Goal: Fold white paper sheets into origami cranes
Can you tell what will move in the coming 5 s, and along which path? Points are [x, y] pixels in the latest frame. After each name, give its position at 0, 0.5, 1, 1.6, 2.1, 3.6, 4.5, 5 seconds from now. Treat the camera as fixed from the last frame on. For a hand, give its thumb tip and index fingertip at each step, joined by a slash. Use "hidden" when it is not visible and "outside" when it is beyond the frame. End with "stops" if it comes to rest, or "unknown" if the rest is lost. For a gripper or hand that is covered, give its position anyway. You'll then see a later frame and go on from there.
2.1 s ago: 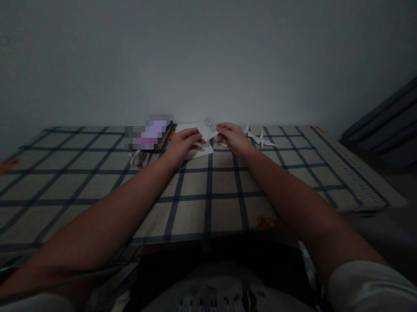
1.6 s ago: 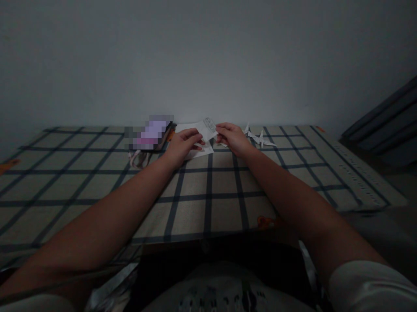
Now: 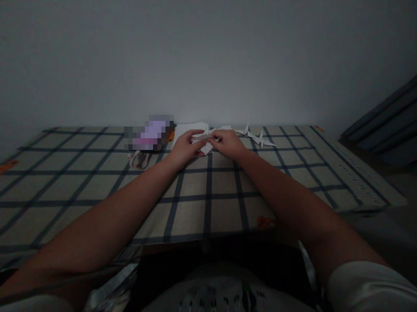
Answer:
left hand: [209, 143]/[205, 132] [209, 144]/[206, 134] [206, 147]/[206, 135] [206, 140]/[205, 138] [205, 137]/[205, 135] [207, 143]/[207, 141] stops
right hand: [208, 140]/[209, 143] [208, 142]/[207, 142] [208, 142]/[202, 141] [206, 138]/[206, 139] [207, 137]/[203, 135] [206, 139]/[205, 137] stops

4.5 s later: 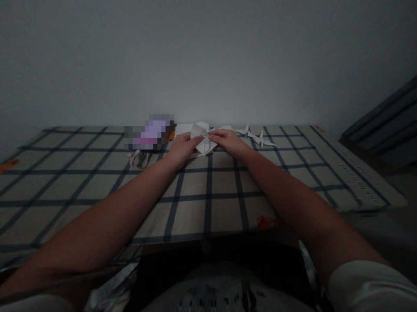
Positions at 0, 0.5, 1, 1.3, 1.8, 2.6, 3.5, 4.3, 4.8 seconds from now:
left hand: [205, 137]/[205, 139] [206, 138]/[206, 140] [209, 142]/[208, 131] [208, 144]/[206, 132] [208, 145]/[208, 133] [211, 146]/[210, 137] stops
right hand: [207, 138]/[205, 137] [206, 140]/[204, 139] [207, 139]/[206, 138] [207, 141]/[206, 139] [206, 141]/[206, 140] [206, 138]/[208, 137] [207, 141]/[207, 135] [207, 140]/[207, 129] [207, 139]/[207, 126]

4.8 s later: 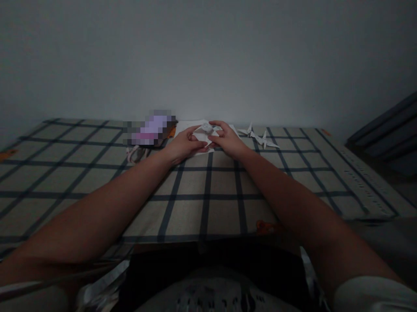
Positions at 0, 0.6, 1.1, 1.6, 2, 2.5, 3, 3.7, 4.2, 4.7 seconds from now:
partly folded white origami paper: [205, 135] [207, 133] [205, 141] [206, 144] stops
left hand: [210, 147]/[210, 131] [205, 135]/[204, 123] [203, 131]/[203, 133] [206, 135]/[206, 132] [207, 134]/[205, 133] stops
right hand: [208, 138]/[209, 124] [210, 136]/[211, 124] [206, 136]/[207, 138] [207, 138]/[207, 141] [206, 138]/[206, 139] [206, 139]/[205, 141] stops

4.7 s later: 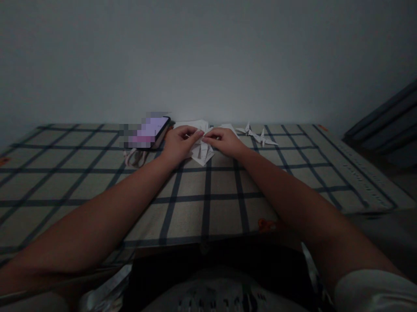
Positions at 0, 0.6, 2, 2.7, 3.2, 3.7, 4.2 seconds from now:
partly folded white origami paper: [202, 146] [202, 140] [207, 134] [205, 139] [207, 134] [205, 137] [204, 138]
left hand: [203, 133]/[200, 135] [203, 132]/[200, 134] [202, 131]/[206, 133] [206, 134]/[203, 138] [198, 125]/[202, 133] [202, 131]/[203, 134] [203, 131]/[203, 133]
right hand: [203, 141]/[203, 143] [204, 138]/[204, 140] [208, 128]/[211, 131] [204, 135]/[209, 136] [207, 131]/[210, 132] [205, 133]/[209, 135] [205, 133]/[209, 137]

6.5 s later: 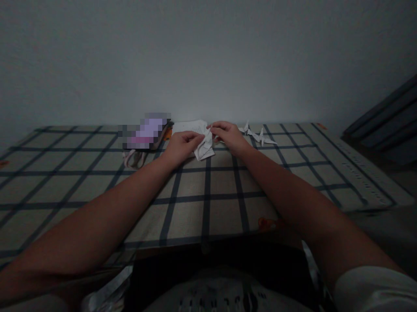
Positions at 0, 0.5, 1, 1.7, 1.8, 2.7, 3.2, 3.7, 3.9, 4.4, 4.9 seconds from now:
partly folded white origami paper: [205, 145] [205, 145] [205, 145] [207, 144] [207, 143] [206, 137] [207, 138] [209, 137] stops
left hand: [205, 137]/[205, 141] [205, 137]/[204, 141] [205, 138]/[204, 142] [207, 139]/[207, 141] [206, 137]/[205, 139] [204, 135]/[203, 130] [206, 138]/[202, 124] stops

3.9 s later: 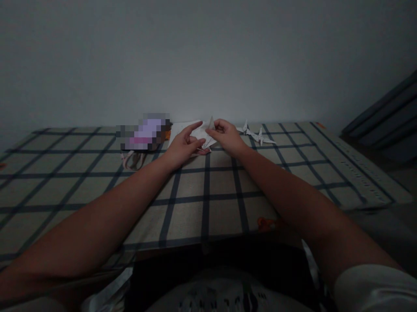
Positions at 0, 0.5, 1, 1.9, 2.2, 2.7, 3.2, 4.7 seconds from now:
left hand: [208, 142]/[202, 123] [210, 143]/[203, 123] [209, 143]/[201, 122] [200, 138]/[194, 118] [198, 134]/[199, 130] [200, 133]/[199, 129] [201, 133]/[197, 129] [203, 140]/[200, 126]
right hand: [204, 130]/[211, 131] [206, 129]/[213, 131] [205, 131]/[211, 132] [205, 137]/[205, 135] [206, 132]/[203, 130] [205, 134]/[206, 133] [205, 133]/[205, 128] [205, 138]/[204, 137]

